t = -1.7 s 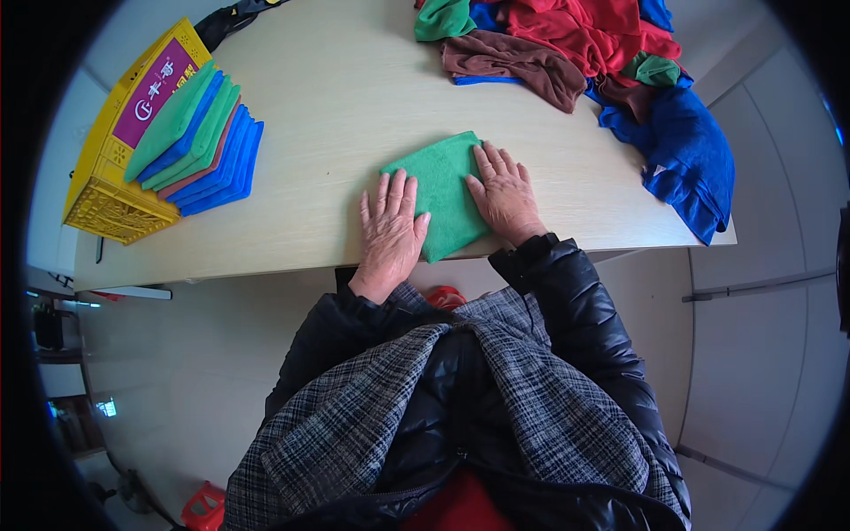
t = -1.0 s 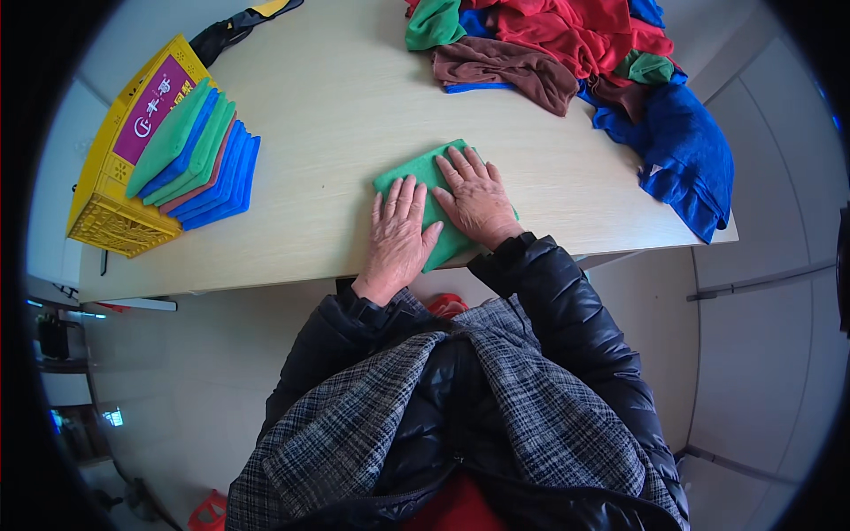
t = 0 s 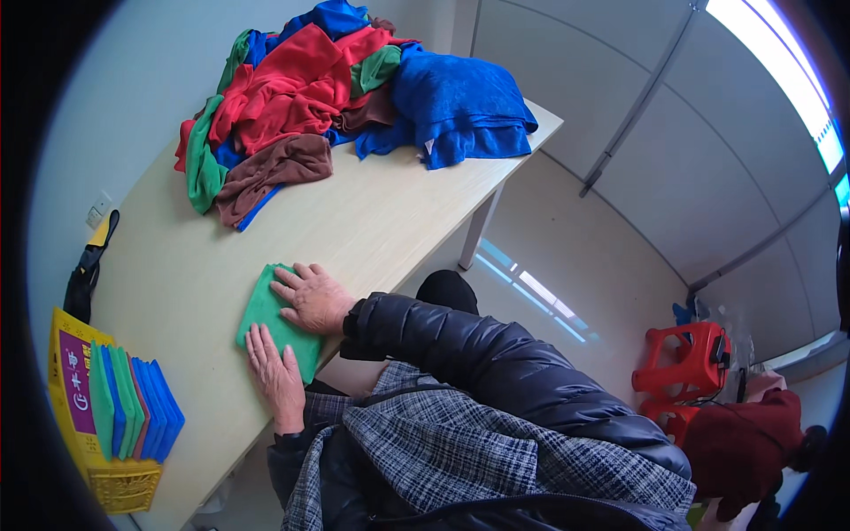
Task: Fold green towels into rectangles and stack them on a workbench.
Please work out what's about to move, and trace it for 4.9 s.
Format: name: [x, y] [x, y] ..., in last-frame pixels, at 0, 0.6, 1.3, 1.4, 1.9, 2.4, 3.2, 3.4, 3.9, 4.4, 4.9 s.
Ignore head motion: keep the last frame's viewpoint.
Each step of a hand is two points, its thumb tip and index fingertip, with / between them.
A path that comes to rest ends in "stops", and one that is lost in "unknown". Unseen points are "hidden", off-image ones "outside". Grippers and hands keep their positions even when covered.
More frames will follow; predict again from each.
right hand: [285, 315]/[277, 284] [285, 315]/[277, 283] [287, 314]/[277, 283] [289, 313]/[279, 282] [295, 307]/[283, 278] [319, 332]/[309, 320] [294, 316]/[278, 286] [295, 318]/[279, 285] [290, 313]/[273, 282] [289, 313]/[273, 282] [287, 299]/[280, 272]

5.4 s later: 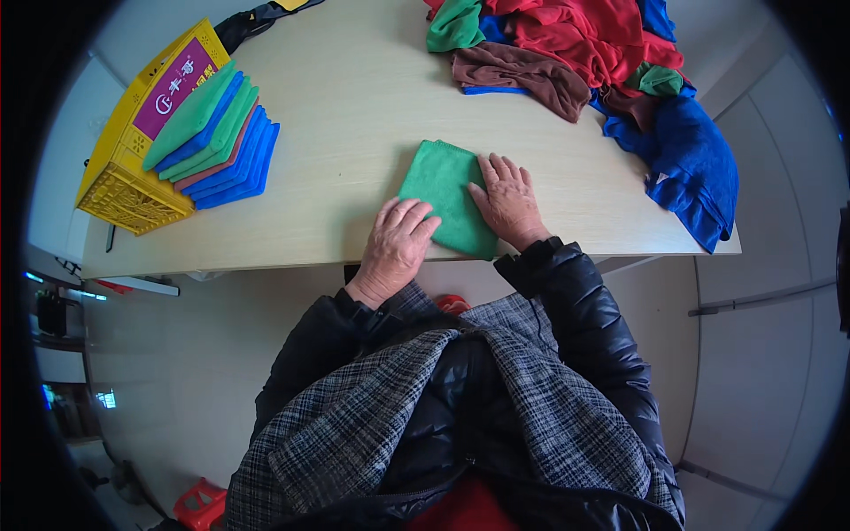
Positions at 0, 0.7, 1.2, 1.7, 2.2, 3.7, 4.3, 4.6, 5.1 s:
left hand: [420, 233]/[430, 214] [417, 203]/[406, 172] [414, 207]/[406, 173] [416, 188]/[405, 156] unknown
right hand: [470, 188]/[483, 156] [403, 192]/[413, 158] [431, 180]/[449, 148] unknown

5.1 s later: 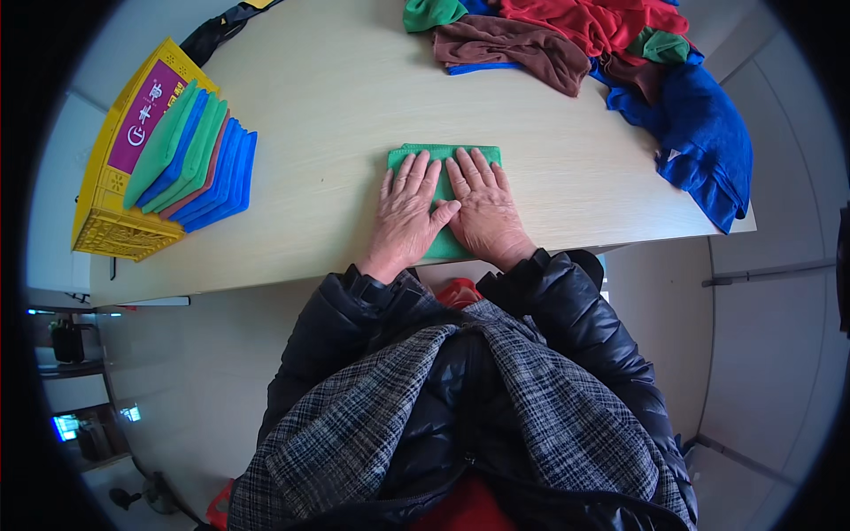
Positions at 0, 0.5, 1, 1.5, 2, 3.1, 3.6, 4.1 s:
left hand: [456, 204]/[435, 161] [451, 202]/[432, 163] [453, 206]/[431, 164] [451, 209]/[429, 166] [418, 347]/[428, 340] [318, 395]/[375, 340] [330, 297]/[387, 223] [258, 278]/[300, 182]

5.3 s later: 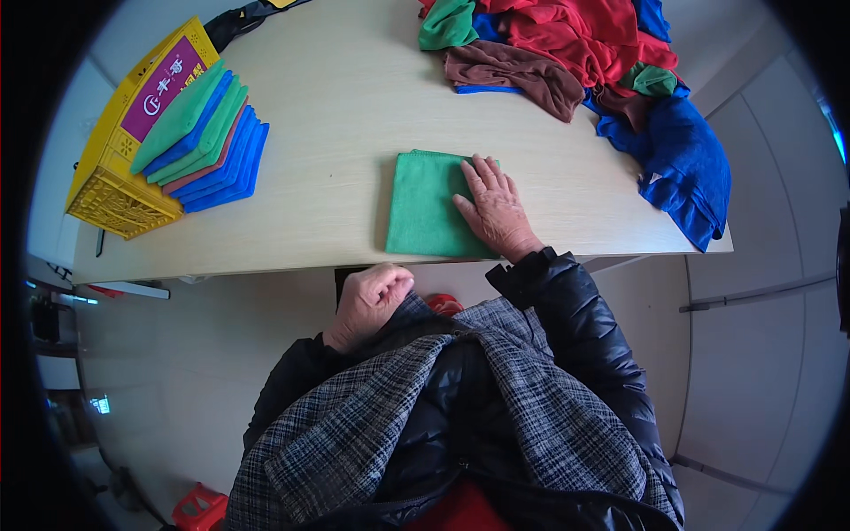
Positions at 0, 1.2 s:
folded green towel: [444, 203] [159, 73]
left hand: [406, 278]/[407, 262] [126, 89]/[139, 80]

